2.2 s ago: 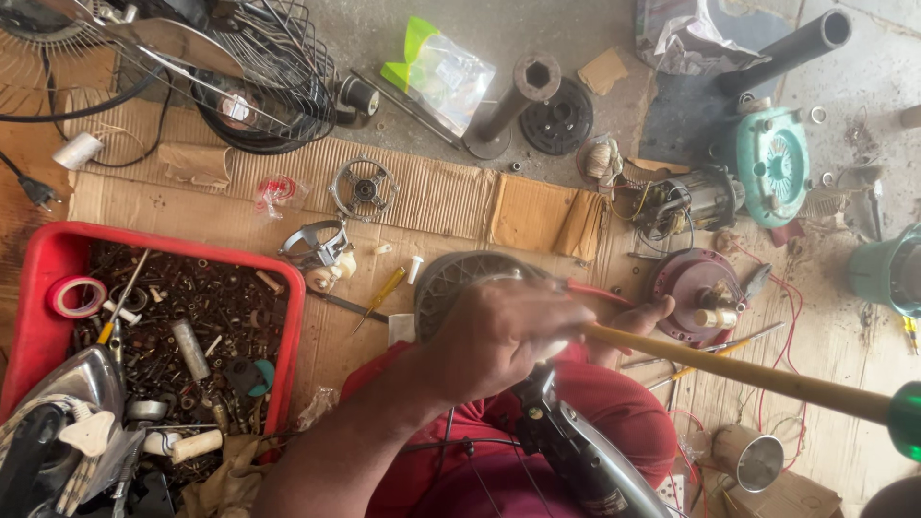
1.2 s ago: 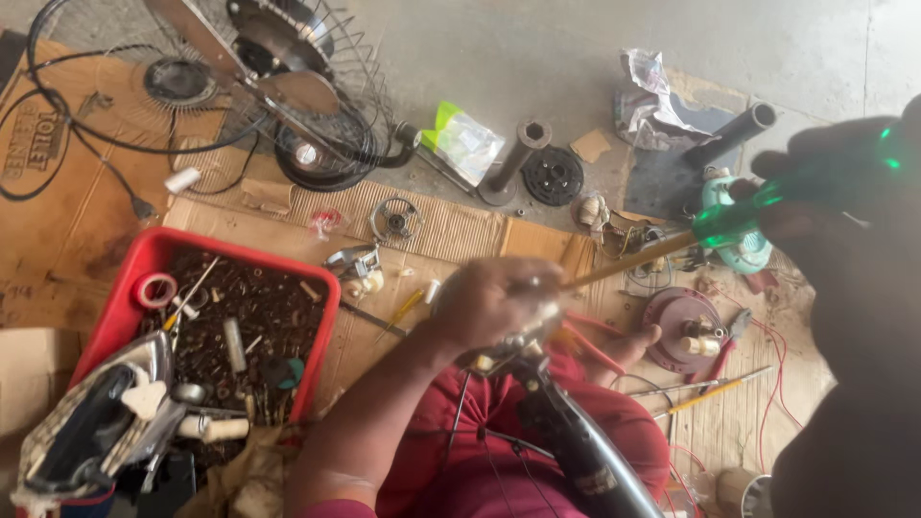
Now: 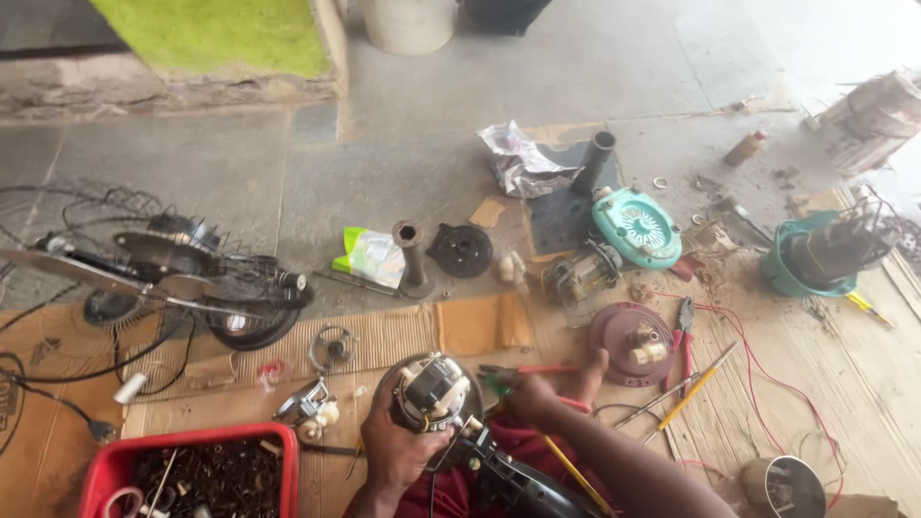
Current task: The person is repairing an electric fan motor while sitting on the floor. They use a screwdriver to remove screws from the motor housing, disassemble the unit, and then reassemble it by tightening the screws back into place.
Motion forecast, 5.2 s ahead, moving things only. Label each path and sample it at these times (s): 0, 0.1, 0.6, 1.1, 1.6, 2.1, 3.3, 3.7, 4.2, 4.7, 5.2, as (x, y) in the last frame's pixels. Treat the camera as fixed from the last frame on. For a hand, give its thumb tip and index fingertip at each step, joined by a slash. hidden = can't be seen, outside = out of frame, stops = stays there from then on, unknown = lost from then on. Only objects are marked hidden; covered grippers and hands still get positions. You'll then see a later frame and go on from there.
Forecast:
fan motor with black stand arm: (478, 446) (478, 443) (493, 439) (494, 471) (494, 490) (502, 482) (490, 480) (493, 481) (489, 481) (498, 482) (496, 475)
long yellow screwdriver with green handle: (558, 453) (548, 454) (523, 421) stops
left hand: (452, 428)/(417, 366) (455, 426)/(413, 362) (471, 418)/(424, 355) (461, 418)/(414, 348) (393, 450)/(376, 429) (390, 471)/(403, 470) (399, 494)/(372, 462) (389, 480)/(401, 480) (423, 494)/(374, 456) (465, 438)/(458, 411) (434, 443)/(407, 414)
right hand: (499, 410)/(489, 392) (493, 407)/(492, 396) (487, 473)/(480, 416) (502, 503)/(479, 430) (506, 507)/(468, 492) (503, 501)/(465, 480) (499, 497)/(464, 488) (499, 500)/(463, 483) (490, 501)/(457, 478) (481, 474)/(467, 429) (492, 413)/(478, 437)

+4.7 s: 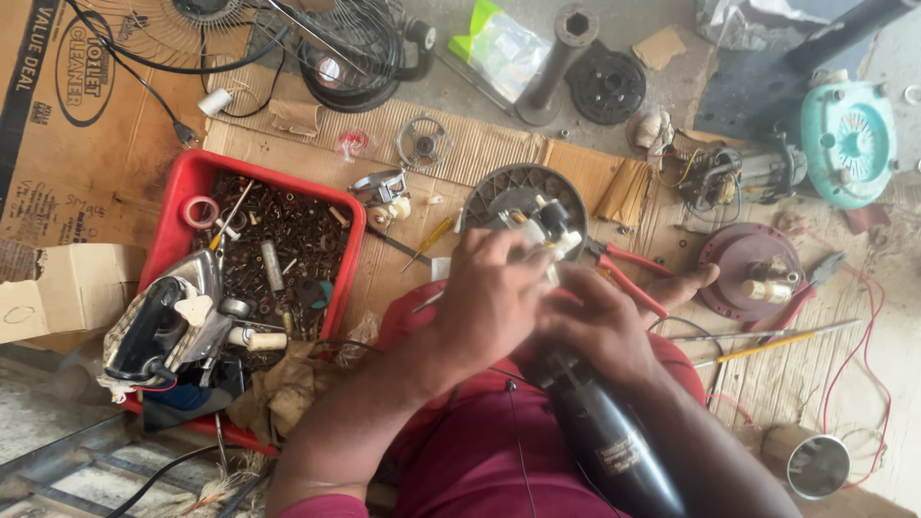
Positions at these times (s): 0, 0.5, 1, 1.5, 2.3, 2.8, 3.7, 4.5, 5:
fan motor with black stand arm: (558, 338) (552, 330) (551, 334) (546, 327) (564, 316) (556, 300) (571, 322) (573, 326) (574, 309)
left hand: (543, 283)/(548, 253) (507, 273)/(489, 232) (589, 257)/(512, 197) (545, 267)/(539, 189) (553, 257)/(554, 154) (532, 255)/(513, 188) (621, 388)/(598, 322) (602, 386)/(616, 338) (625, 364)/(616, 336)
right hand: (543, 323)/(543, 275) (570, 272)/(541, 288) (564, 289)/(530, 285) (567, 264)/(551, 257) (591, 250)/(578, 242) (590, 251)/(573, 250) (553, 277)/(550, 259) (547, 271)/(543, 264) (563, 255)/(559, 248)

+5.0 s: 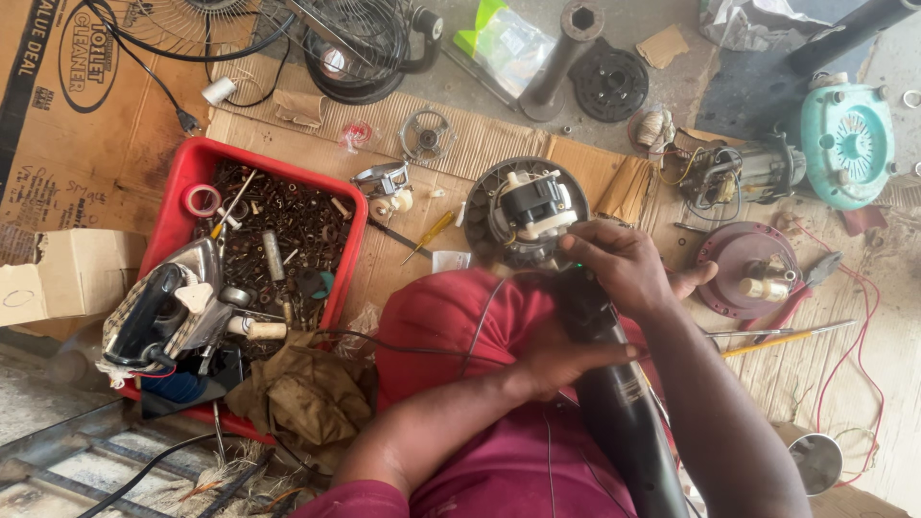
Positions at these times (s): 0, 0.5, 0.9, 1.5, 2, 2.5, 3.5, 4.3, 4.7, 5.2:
fan motor with black stand arm: (578, 299) (575, 299) (575, 301) (580, 304) (587, 303) (589, 305) (583, 306) (544, 334) (551, 339) (562, 341)
left hand: (629, 353)/(618, 327) (631, 344)/(616, 333) (637, 347)/(621, 346) (634, 370)/(627, 352) (640, 364)/(622, 345) (637, 369)/(622, 349) (643, 361)/(621, 364) (582, 402)/(606, 349) (585, 403)/(612, 338) (597, 406)/(626, 341)
right hand: (568, 246)/(564, 239) (548, 256)/(548, 249) (544, 260)/(546, 254) (553, 259)/(550, 253) (559, 258)/(559, 259) (559, 268)/(563, 267) (553, 267)/(553, 261) (719, 356)/(725, 347) (766, 473)/(767, 475) outside/(768, 505)

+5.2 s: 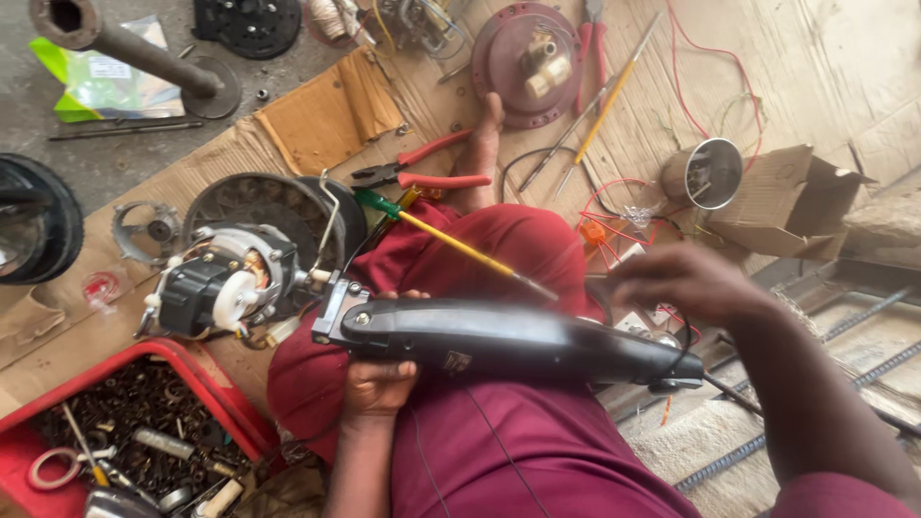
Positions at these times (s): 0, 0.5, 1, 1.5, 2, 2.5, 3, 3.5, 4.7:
fan motor with black stand arm: (377, 324) (379, 304) (379, 304) (379, 304) (379, 304) (379, 304) (379, 304) (379, 304) (375, 313)
orange plug with black cord: (591, 233) hidden hidden hidden (320, 199) (645, 130) (638, 248) hidden (616, 265)
left hand: (411, 376)/(392, 295) (253, 455)/(236, 435) (308, 384)/(308, 388) (355, 400)/(368, 378) (351, 417)/(360, 417) (358, 412)/(358, 402) (359, 414)/(355, 395) (366, 410)/(362, 391) (411, 336)/(401, 304)
right hand: (624, 303)/(612, 287) (579, 242)/(579, 232) (501, 240)/(497, 225) (356, 273)/(350, 272) (370, 202)/(354, 191) (656, 148)/(672, 133) (633, 257)/(639, 244) (637, 264)/(641, 254) (637, 282)/(629, 257)

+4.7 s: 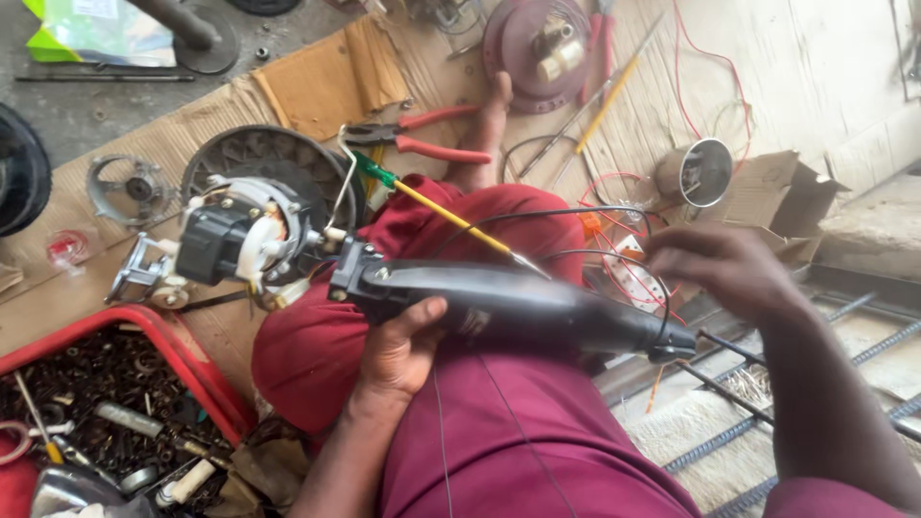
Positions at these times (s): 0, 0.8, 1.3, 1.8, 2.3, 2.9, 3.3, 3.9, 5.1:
fan motor with black stand arm: (396, 285) (395, 290) (393, 293) (410, 284) (424, 281) (423, 284) (417, 270) (426, 254) (439, 254)
orange plug with black cord: (629, 256) (629, 256) (629, 256) hidden hidden (676, 236) (653, 223) (620, 203) (620, 203)
left hand: (438, 305)/(429, 274) (435, 328)/(428, 257) (434, 328)/(431, 261) (436, 318)/(435, 260) (439, 319)/(438, 266) (432, 325)/(436, 275) (430, 323)/(432, 277) (429, 313)/(412, 272) (442, 298)/(423, 273)
right hand: (660, 275)/(652, 251) (633, 345)/(629, 287) (637, 352)/(631, 311) (650, 289)/(664, 262) (649, 271)/(658, 261) (682, 251)/(694, 239) (440, 162)/(433, 152) (343, 193)/(339, 200) (318, 259)/(320, 251)

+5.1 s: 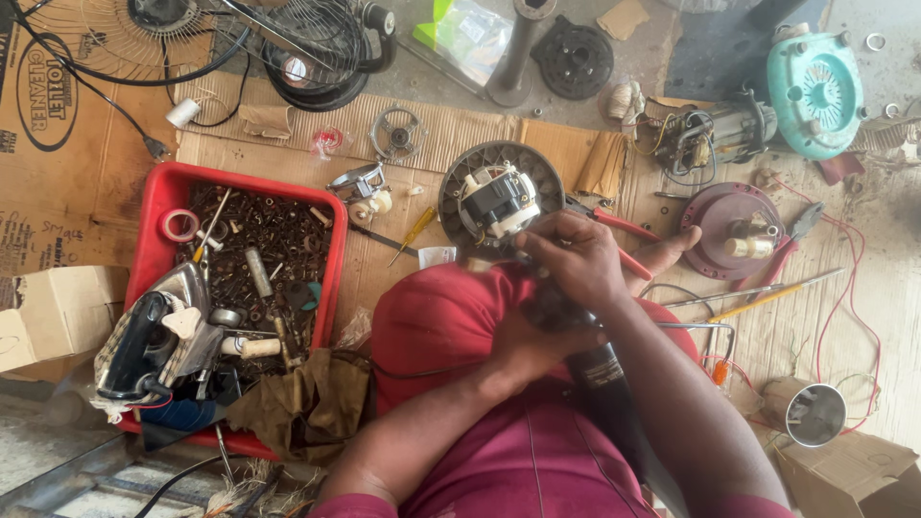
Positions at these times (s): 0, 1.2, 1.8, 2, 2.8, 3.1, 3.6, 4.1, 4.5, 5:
fan motor with black stand arm: (554, 302) (549, 293) (555, 293) (557, 297) (562, 292) (567, 277) (555, 279) stops
long yellow screwdriver with green handle: (606, 288) (606, 288) (606, 288) (606, 288) (619, 296) (636, 254) (621, 229) (625, 270) stops
pliers with orange-red handles: (616, 230) (596, 210) (632, 171) (641, 149) (642, 172) stops
flat dark metal file: (384, 240) (384, 240) (384, 240) (384, 240) (384, 240) (384, 240) (384, 240) (384, 240) (405, 234) (376, 234)
left hand: (596, 337)/(576, 307) (535, 227)/(534, 196) (542, 221)/(540, 197) (544, 222)/(540, 195) (550, 210)/(545, 183) (547, 204)/(536, 178) (369, 232)/(370, 233) (361, 202)/(366, 215) (398, 220)/(390, 226) (404, 248)/(397, 254)
right hand: (528, 243)/(528, 238) (615, 201)/(617, 196) (658, 188)/(656, 190) (665, 154)/(666, 143) (586, 247)/(598, 220) (625, 247)/(619, 215) (631, 249)/(636, 234) (632, 251)/(636, 242) (670, 263)/(671, 253) (676, 270)/(676, 260)

